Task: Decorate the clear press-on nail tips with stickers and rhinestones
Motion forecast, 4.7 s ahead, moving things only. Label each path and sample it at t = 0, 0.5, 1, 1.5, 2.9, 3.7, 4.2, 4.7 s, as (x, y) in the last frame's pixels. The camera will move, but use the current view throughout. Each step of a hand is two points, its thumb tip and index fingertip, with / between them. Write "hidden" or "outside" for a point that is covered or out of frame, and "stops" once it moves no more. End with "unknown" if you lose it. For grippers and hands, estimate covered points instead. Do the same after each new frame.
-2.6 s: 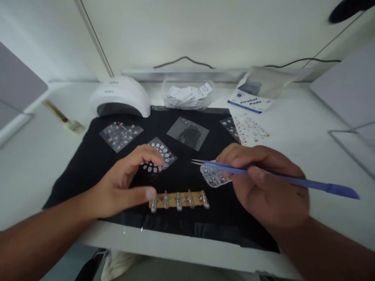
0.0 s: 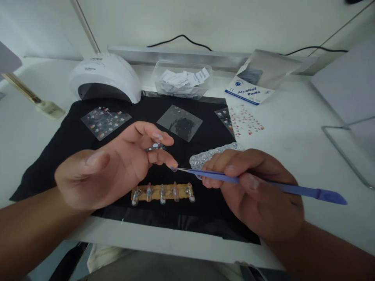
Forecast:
purple tweezers: (262, 184) (256, 181) (252, 176) (278, 208) (246, 194) (248, 195) (252, 194) (258, 190)
small nail sticker: (174, 169) (175, 171) (175, 171) (184, 195) hidden hidden hidden hidden
left hand: (118, 165)/(159, 141) (112, 155)/(159, 140) unknown
right hand: (242, 175)/(226, 174) (241, 170)/(228, 173) (238, 164)/(227, 171) (246, 196)/(230, 202) (223, 192)/(211, 203) (225, 193)/(210, 200) (227, 189)/(212, 197) (236, 180)/(225, 190)

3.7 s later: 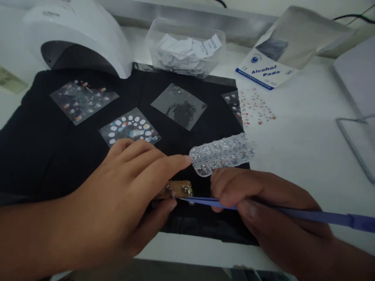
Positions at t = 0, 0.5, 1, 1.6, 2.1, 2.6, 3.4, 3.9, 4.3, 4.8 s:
purple tweezers: (281, 212) (288, 211) (298, 206) (322, 216) (306, 237) (303, 230) (309, 228) outside hidden hidden
left hand: (167, 189)/(190, 166) (164, 186)/(190, 163) (171, 188)/(191, 164) (164, 175)/(188, 151) (168, 191)/(192, 167) (167, 192)/(191, 169) (168, 195)/(191, 173) (168, 189)/(208, 192) (168, 184)/(208, 192) (169, 184)/(208, 196)
right hand: (241, 203)/(219, 210) (245, 198)/(223, 206) (258, 186)/(242, 199) (263, 192)/(242, 205) (240, 212)/(226, 228) (236, 204)/(220, 219) (243, 201)/(228, 216) (338, 138)/(372, 147) (349, 134)/(367, 145) (332, 138)/(356, 142)

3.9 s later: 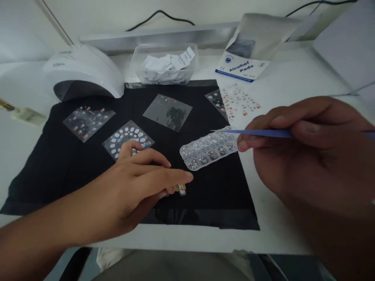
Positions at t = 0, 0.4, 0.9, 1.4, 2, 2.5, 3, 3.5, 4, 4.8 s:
purple tweezers: (302, 134) (321, 131) (323, 133) hidden hidden hidden (255, 188) (247, 185) (254, 190) (243, 185)
small nail sticker: hidden hidden hidden (172, 164) (168, 166) (165, 171) (157, 181) (157, 180) (160, 173) (154, 176)
left hand: (160, 183)/(190, 179) (160, 178)/(191, 180) (161, 179)/(192, 183) (156, 188)/(171, 164) (148, 197)/(165, 163) (156, 186)/(165, 170) (150, 185)/(155, 182) (149, 188)/(159, 178) (159, 175)/(157, 176) (151, 176)/(151, 186)
right hand: (271, 118)/(283, 121) (275, 114)/(281, 120) (268, 119)/(275, 119) unknown

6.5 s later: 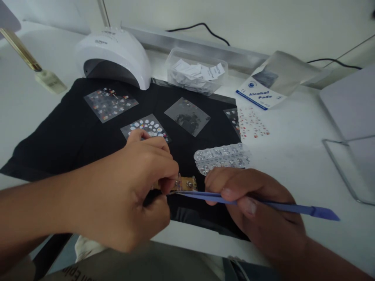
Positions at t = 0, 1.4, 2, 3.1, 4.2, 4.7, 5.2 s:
purple tweezers: (257, 203) (266, 190) (263, 189) (266, 190) hidden (316, 179) (319, 178)
left hand: (155, 192)/(160, 201) (179, 185)/(180, 180) (177, 188)/(179, 182) (178, 175)/(181, 185) (172, 177)/(180, 192) (175, 176)/(181, 191) (174, 174)/(181, 189)
right hand: (242, 197)/(225, 200) (240, 181)/(229, 187) (236, 177)/(226, 185) (227, 178)/(223, 183) unknown

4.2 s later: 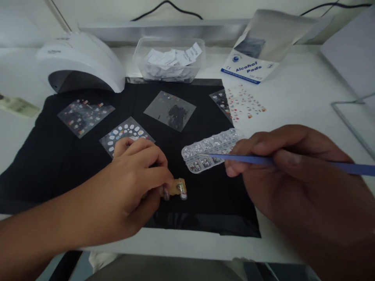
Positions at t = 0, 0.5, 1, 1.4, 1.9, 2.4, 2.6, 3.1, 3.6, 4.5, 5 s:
purple tweezers: hidden (306, 163) (310, 161) (323, 158) (326, 144) (370, 130) (356, 136) outside outside (211, 150) (213, 148)
clear rhinestone case: (213, 151) (213, 151) (213, 151) (213, 151) (213, 151) (213, 151) (213, 151) (216, 151) (216, 151) (195, 148) (196, 146)
left hand: (154, 182)/(165, 197) (157, 180)/(167, 195) (156, 178)/(166, 194) (159, 180)/(167, 194) (151, 174)/(176, 178) (100, 112)/(108, 101) (135, 130)/(145, 121) (208, 164)/(210, 144) (192, 168)/(198, 148) (174, 152)/(173, 149) (177, 152)/(168, 151)

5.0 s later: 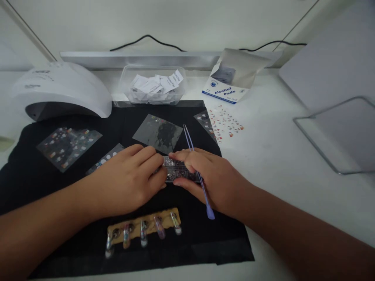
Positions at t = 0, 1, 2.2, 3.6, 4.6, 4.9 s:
purple tweezers: (199, 173) (198, 173) (240, 175) (214, 186) (214, 188) (215, 188)
left hand: (165, 179)/(157, 176) (162, 160)/(161, 166) (157, 161)/(162, 168) (158, 162)/(163, 170) (159, 164)/(163, 172) (160, 165)/(165, 171)
right hand: (174, 178)/(180, 175) (174, 177)/(175, 169) (256, 180)/(210, 160) (183, 181)/(180, 187) stops

